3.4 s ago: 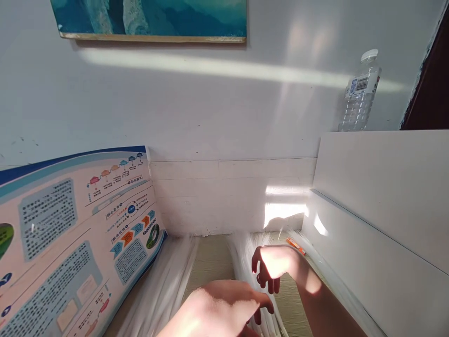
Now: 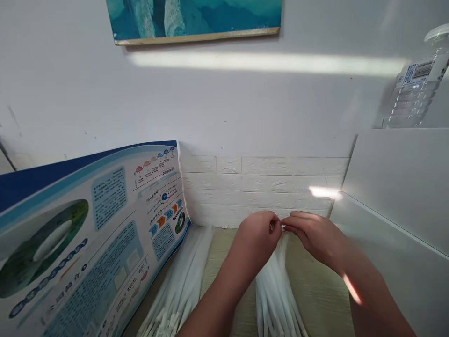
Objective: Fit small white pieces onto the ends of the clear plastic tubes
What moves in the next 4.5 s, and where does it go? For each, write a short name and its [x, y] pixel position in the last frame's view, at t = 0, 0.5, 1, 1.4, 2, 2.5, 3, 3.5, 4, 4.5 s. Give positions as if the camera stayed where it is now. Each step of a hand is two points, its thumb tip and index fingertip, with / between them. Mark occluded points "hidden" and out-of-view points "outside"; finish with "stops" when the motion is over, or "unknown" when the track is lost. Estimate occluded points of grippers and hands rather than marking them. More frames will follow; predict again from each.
clear plastic tube: [282, 230] [274, 221] [282, 211] [280, 215] [290, 238] [295, 222] [289, 220] [279, 225] [279, 223] [278, 215]
left hand: [279, 223]/[283, 231] [273, 214]/[279, 205] [282, 209]/[278, 212] [280, 213]/[276, 215] [291, 230]/[286, 227] [296, 222]/[299, 222] [295, 222]/[299, 221] [274, 224]/[282, 229] [263, 222]/[286, 224] [276, 217]/[267, 202]
right hand: [291, 226]/[288, 238] [282, 218]/[286, 234] [290, 212]/[293, 229] [291, 219]/[290, 231] [299, 243]/[305, 259] [300, 228]/[322, 248] [295, 223]/[313, 245] [288, 225]/[289, 242] [285, 225]/[283, 243] [282, 223]/[288, 245]

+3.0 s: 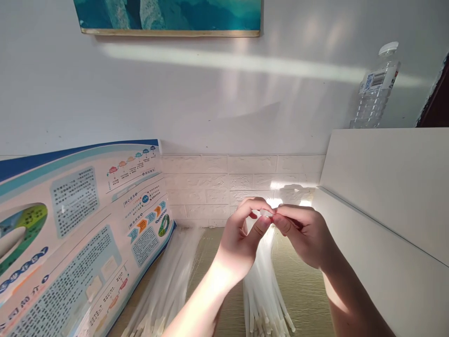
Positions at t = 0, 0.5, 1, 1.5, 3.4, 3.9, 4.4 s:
clear plastic tube: [268, 214] [260, 221] [259, 218] [257, 210] hidden hidden hidden
clear plastic tube: hidden hidden hidden hidden hidden [179, 278] [234, 225]
left hand: [272, 216]/[276, 214] [255, 219]/[262, 224] [245, 218]/[264, 218] [256, 212]/[247, 199] [199, 287]/[193, 285] [171, 311]/[166, 311] [218, 243]/[222, 237]
right hand: [273, 217]/[290, 236] [268, 220]/[270, 236] [264, 219]/[263, 237] [261, 217]/[267, 238] [279, 240]/[268, 236] [276, 236]/[270, 225] [266, 230]/[254, 206]

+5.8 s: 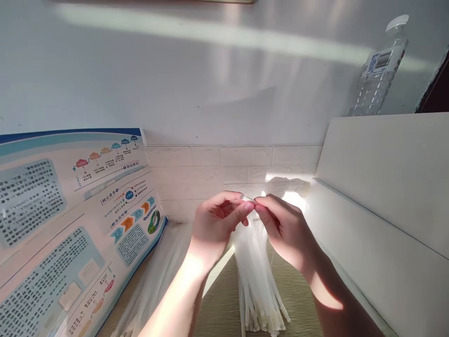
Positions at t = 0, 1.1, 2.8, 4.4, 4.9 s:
clear plastic tube: [250, 201] [251, 197] [253, 248] [249, 264] hidden
left hand: [254, 204]/[248, 205] [252, 197]/[251, 207] [249, 285]/[256, 253] [245, 264]/[252, 266] unknown

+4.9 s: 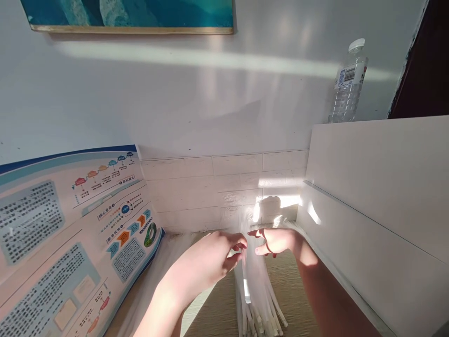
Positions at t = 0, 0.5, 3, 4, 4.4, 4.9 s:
clear plastic tube: hidden hidden [212, 244] [238, 203] [236, 213] [238, 233]

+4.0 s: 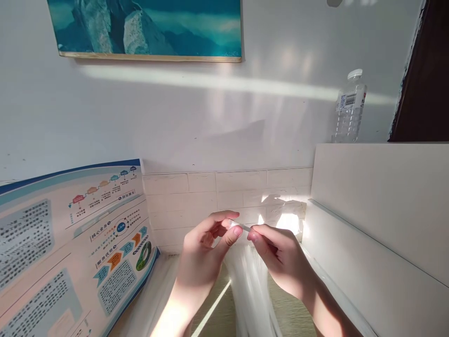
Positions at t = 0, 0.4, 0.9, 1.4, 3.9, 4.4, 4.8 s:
clear plastic tube: [244, 227] [244, 241] [246, 268] [237, 255] [242, 253] [237, 249] [233, 251]
left hand: [240, 227]/[239, 220] [237, 237]/[242, 240] [232, 259]/[243, 268] [237, 250]/[239, 268] [218, 231]/[221, 237] [228, 242]/[239, 248] [230, 238]/[241, 247]
right hand: [252, 240]/[264, 257] [254, 245]/[260, 271] [251, 273]/[234, 268] [238, 265]/[248, 296] unknown

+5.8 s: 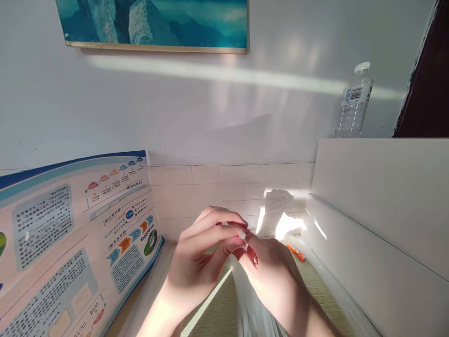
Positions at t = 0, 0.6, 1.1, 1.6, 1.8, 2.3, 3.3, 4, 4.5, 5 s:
clear plastic tube: [244, 241] [251, 264] [250, 262] [250, 262] [242, 265] hidden hidden hidden hidden hidden
clear plastic tube: hidden hidden hidden [235, 312] [235, 312] [212, 301] hidden hidden hidden hidden
clear plastic tube: hidden hidden hidden hidden hidden hidden hidden hidden [167, 311] [181, 277]
left hand: [237, 236]/[252, 241] [253, 266]/[276, 269] [253, 262]/[260, 254] [252, 264]/[259, 255] [239, 274]/[241, 272] outside [251, 313]/[252, 301] outside outside [161, 304]/[161, 301]
right hand: [235, 247]/[230, 250] [261, 260]/[250, 270] unknown

